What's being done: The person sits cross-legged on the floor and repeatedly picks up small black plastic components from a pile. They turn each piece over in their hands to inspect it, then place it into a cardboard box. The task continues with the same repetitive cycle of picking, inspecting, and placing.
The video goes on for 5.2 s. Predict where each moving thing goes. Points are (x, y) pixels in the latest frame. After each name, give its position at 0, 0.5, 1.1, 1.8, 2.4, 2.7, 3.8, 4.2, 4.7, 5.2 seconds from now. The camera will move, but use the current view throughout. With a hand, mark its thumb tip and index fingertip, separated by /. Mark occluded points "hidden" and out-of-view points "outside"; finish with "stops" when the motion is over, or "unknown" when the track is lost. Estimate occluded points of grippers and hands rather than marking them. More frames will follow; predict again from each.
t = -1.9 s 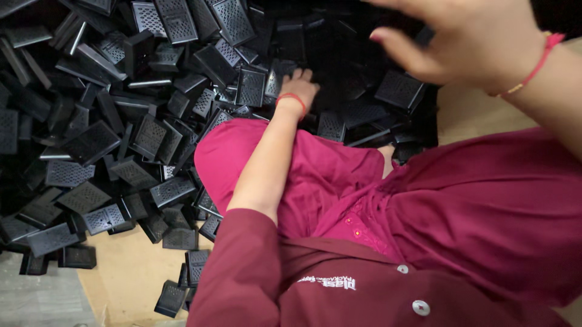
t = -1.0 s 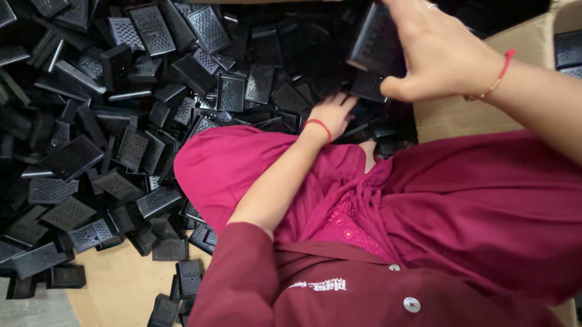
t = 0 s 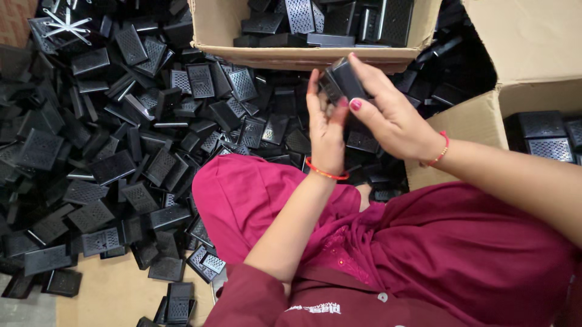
black perforated plastic case half: (349, 82) (340, 95) (339, 96) (354, 107) (355, 110) (354, 131) (308, 125) (301, 133) hidden hidden
black perforated plastic cover: (331, 89) (323, 96) (327, 96) (342, 110) (343, 112) (346, 133) (297, 117) (289, 127) hidden hidden
left hand: (341, 103)/(316, 74) (335, 120)/(313, 73) (344, 123)/(312, 73) (353, 123)/(316, 74) (360, 127)/(322, 78) (314, 127)/(318, 115) (256, 132)/(284, 122) (253, 136)/(276, 128) (226, 117)/(237, 117) (244, 117)/(238, 116)
right hand: (356, 104)/(351, 57) (350, 114)/(337, 72) (354, 111)/(339, 74) (359, 131)/(345, 76) (369, 135)/(343, 82) (367, 149)/(335, 118) (329, 138)/(319, 87) (318, 141)/(312, 100) unknown

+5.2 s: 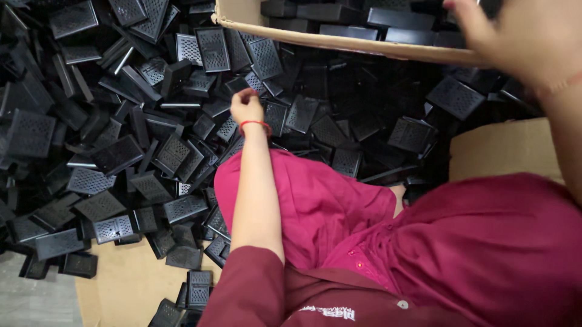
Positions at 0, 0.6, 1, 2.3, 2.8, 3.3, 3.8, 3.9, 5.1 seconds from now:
black perforated plastic case half: (301, 114) (290, 114) (284, 106) (388, 130) (378, 120) (404, 79) (411, 89) (406, 95) hidden
black perforated plastic cover: (265, 58) (265, 58) (265, 58) (262, 57) (260, 86) (373, 83) (406, 107) (405, 112) hidden
left hand: (255, 79)/(248, 78) (283, 114)/(279, 110) (293, 117)/(291, 114) (278, 76)/(259, 47) (311, 95)/(283, 65) (371, 78)/(341, 21) (395, 94)/(357, 25) (389, 100)/(352, 32) (237, 65)/(247, 64)
right hand: (450, 21)/(471, 7) (385, 133)/(376, 98) (386, 165)/(367, 137) (402, 158)/(380, 115) (395, 135)/(371, 97) (424, 93)/(407, 47) (434, 102)/(419, 52) (425, 109)/(411, 57) outside

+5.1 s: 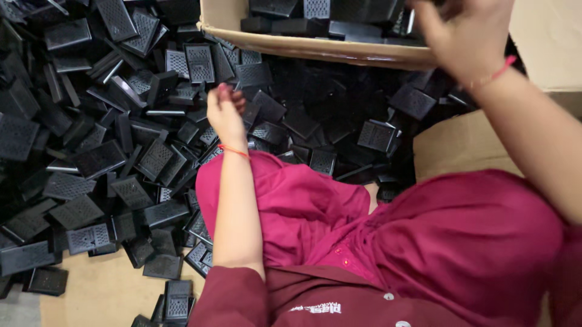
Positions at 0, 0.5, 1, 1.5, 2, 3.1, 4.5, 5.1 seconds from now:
black perforated plastic case half: hidden (248, 114) (250, 113) (335, 136) (367, 146) (356, 91) (338, 106) hidden
black perforated plastic cover: (253, 74) (253, 74) (253, 74) (253, 74) (257, 89) (336, 100) (341, 121) hidden
left hand: (221, 84)/(231, 83) (224, 85)/(222, 84) (275, 114)/(275, 99) (335, 140)/(341, 126) (282, 106)/(268, 80) (334, 104)/(326, 64) (307, 115)/(307, 103) (236, 100)/(235, 97)
right hand: (417, 10)/(429, 9) (415, 26)/(434, 34) (376, 108)/(367, 85) (369, 167)/(327, 139) (374, 170)/(354, 128) (374, 117)/(358, 70) (364, 127)/(366, 92) unknown

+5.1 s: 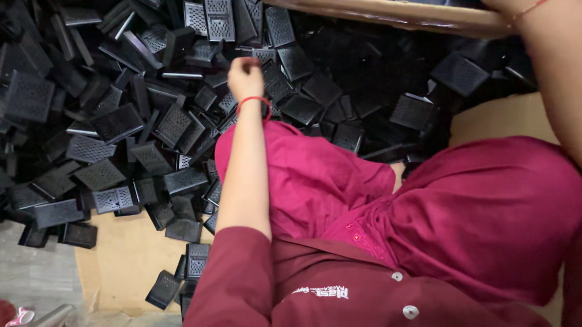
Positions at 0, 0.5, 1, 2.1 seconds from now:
black perforated plastic case half: (276, 84) (272, 75) (364, 107) (394, 136)
left hand: (253, 58)/(253, 55) (286, 93)/(285, 89) (346, 118)/(357, 103) (279, 68)/(269, 34)

